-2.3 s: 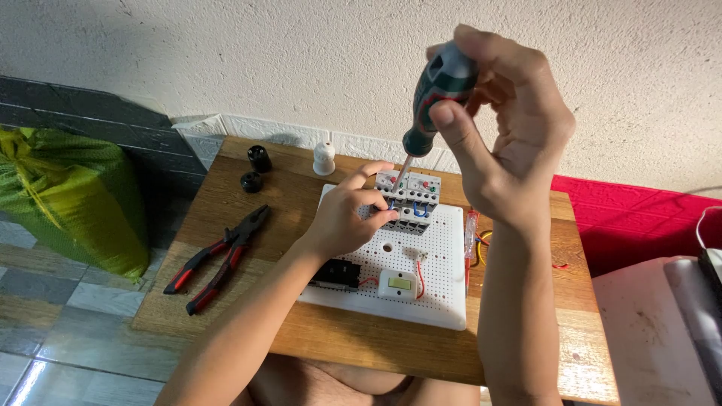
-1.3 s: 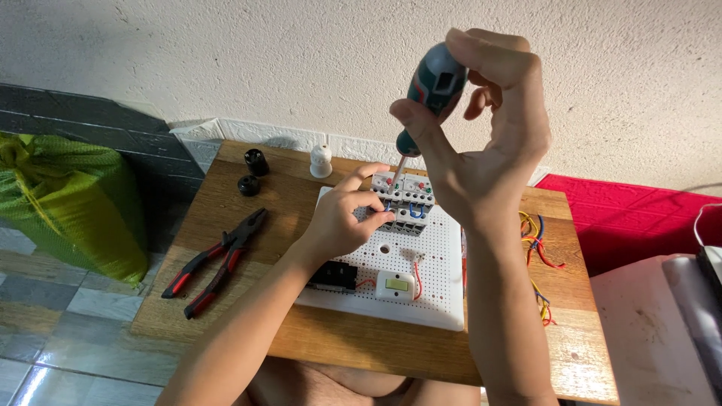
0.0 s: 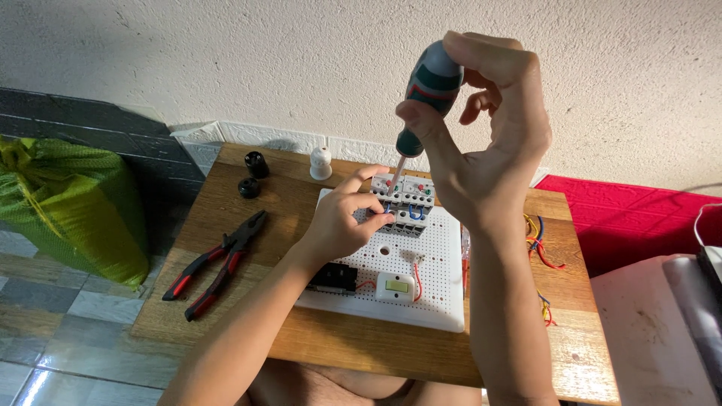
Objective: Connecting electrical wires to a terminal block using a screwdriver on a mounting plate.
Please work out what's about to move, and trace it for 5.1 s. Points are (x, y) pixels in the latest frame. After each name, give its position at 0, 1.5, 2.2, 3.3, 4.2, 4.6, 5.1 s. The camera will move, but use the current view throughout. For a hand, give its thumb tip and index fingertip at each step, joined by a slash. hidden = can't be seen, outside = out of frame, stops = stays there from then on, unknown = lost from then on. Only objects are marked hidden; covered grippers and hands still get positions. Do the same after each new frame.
right hand: (404, 100)/(453, 51) (410, 105)/(437, 51) (406, 107)/(439, 45) (394, 108)/(432, 45) (417, 114)/(435, 56) (396, 103)/(427, 52) (428, 103)/(448, 51)

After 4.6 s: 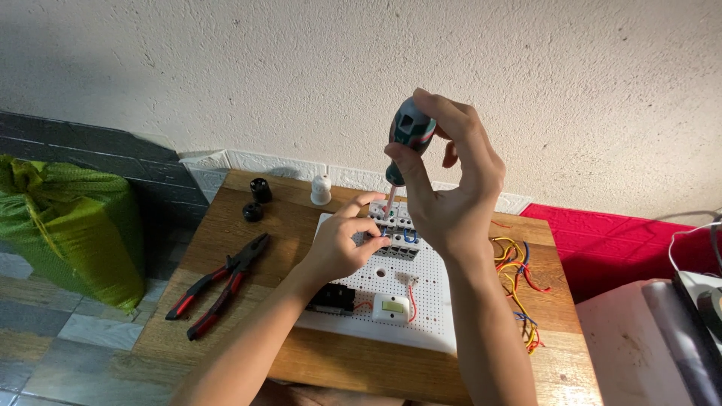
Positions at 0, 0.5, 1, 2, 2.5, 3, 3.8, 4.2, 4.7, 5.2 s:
right hand: (393, 140)/(419, 101) (420, 141)/(435, 101) (425, 142)/(439, 101) (433, 147)/(450, 110) (413, 137)/(443, 107) (424, 142)/(458, 113) (420, 140)/(444, 103) (401, 134)/(432, 104) (420, 144)/(451, 107) (402, 135)/(428, 105)

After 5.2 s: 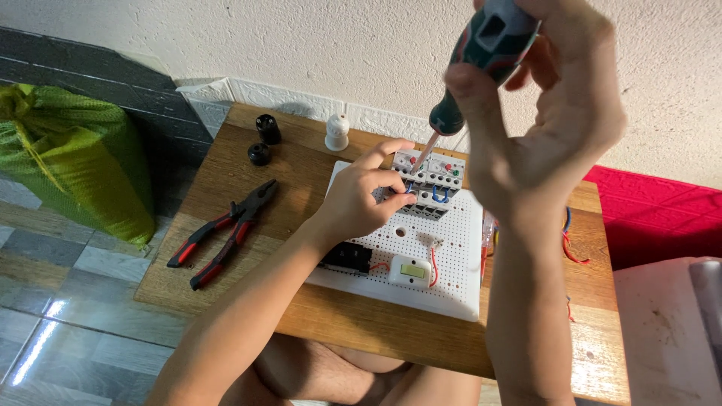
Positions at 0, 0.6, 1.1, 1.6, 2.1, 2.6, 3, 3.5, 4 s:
green and gray screwdriver: (467, 83) (470, 84) (472, 84) (470, 86) (464, 83) (467, 83) (466, 84) (486, 80) (510, 70)
left hand: (411, 199)/(395, 209) (413, 198)/(395, 208) (412, 200)/(395, 207) (413, 200)/(396, 206) (413, 198)/(397, 206) (414, 197)/(396, 205) (412, 198)/(395, 205) (413, 198)/(396, 199) (408, 203)/(384, 178)
right hand: (459, 55)/(514, 1) (474, 64)/(522, 1) (455, 79)/(514, 9) (478, 82)/(516, 8) (458, 55)/outside (455, 52)/outside (453, 52)/outside (471, 48)/(548, 7) (525, 36)/outside

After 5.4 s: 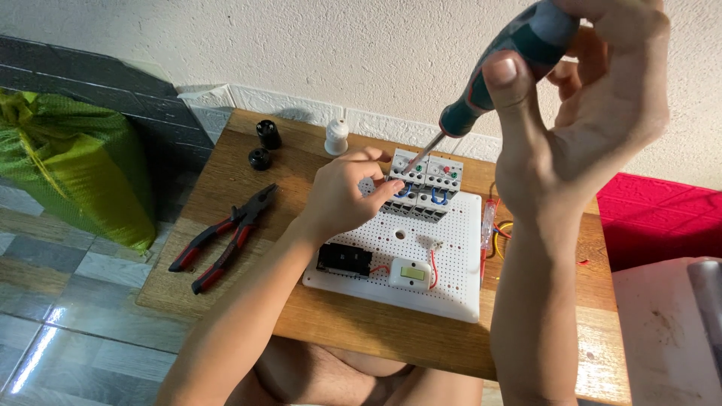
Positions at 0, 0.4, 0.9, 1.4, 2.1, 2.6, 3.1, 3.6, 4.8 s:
green and gray screwdriver: (484, 89) (480, 79) (470, 77) (487, 82) (480, 81) (474, 82) (475, 78) (485, 81) (483, 81)
left hand: (398, 189)/(380, 196) (399, 188)/(378, 195) (399, 185)/(376, 191) (400, 181)/(402, 156) stops
right hand: (502, 47)/(555, 11) (536, 39)/outside (512, 62)/outside (518, 47)/outside (478, 79)/outside (519, 73)/(548, 0) (508, 50)/outside (503, 51)/outside (528, 62)/outside

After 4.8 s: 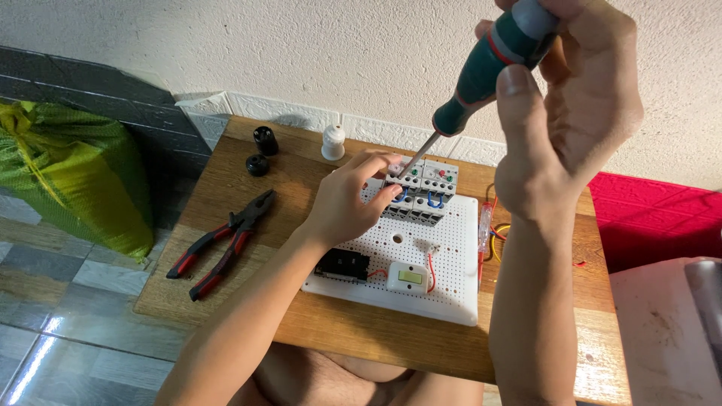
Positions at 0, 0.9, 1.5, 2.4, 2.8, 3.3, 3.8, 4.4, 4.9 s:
left hand: (397, 188)/(399, 162) (399, 188)/(392, 155) (396, 186)/(382, 163) (391, 193)/(387, 164) (386, 190)/(382, 174) (394, 187)/(388, 174) (401, 194)/(388, 149) (403, 197)/(386, 151) (403, 200)/(392, 173)
right hand: (517, 68)/(550, 6) (491, 67)/(542, 2) (490, 63)/outside (489, 65)/outside (492, 62)/outside (490, 64)/outside (487, 62)/outside (493, 58)/outside (495, 59)/outside

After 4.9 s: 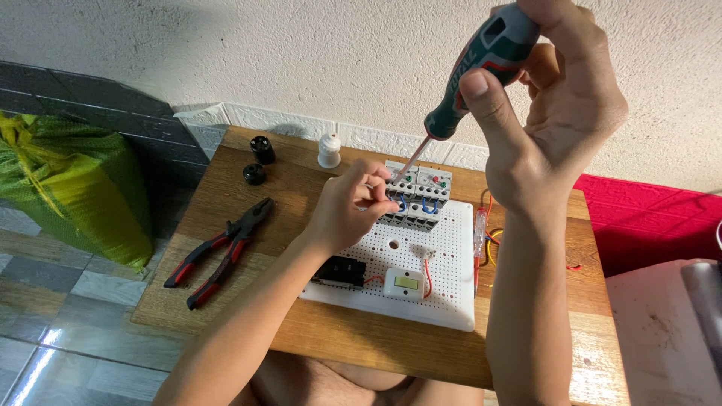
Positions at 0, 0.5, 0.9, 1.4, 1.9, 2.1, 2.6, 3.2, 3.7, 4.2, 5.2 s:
left hand: (396, 206)/(385, 180) (399, 213)/(389, 192) (401, 217)/(388, 196) (401, 212)/(385, 194) (395, 203)/(385, 186) (399, 212)/(389, 195) (400, 206)/(386, 193) (406, 214)/(399, 168) (403, 209)/(401, 169) (401, 212)/(402, 169) (401, 209)/(400, 174)
right hand: (475, 70)/(522, 12) (480, 67)/(527, 9) (479, 65)/(527, 9) (481, 66)/(528, 10) (479, 67)/(530, 13) (480, 66)/(531, 12) (480, 66)/(533, 9) (475, 78)/(527, 21) (503, 87)/(519, 13) (497, 86)/(525, 15) unknown

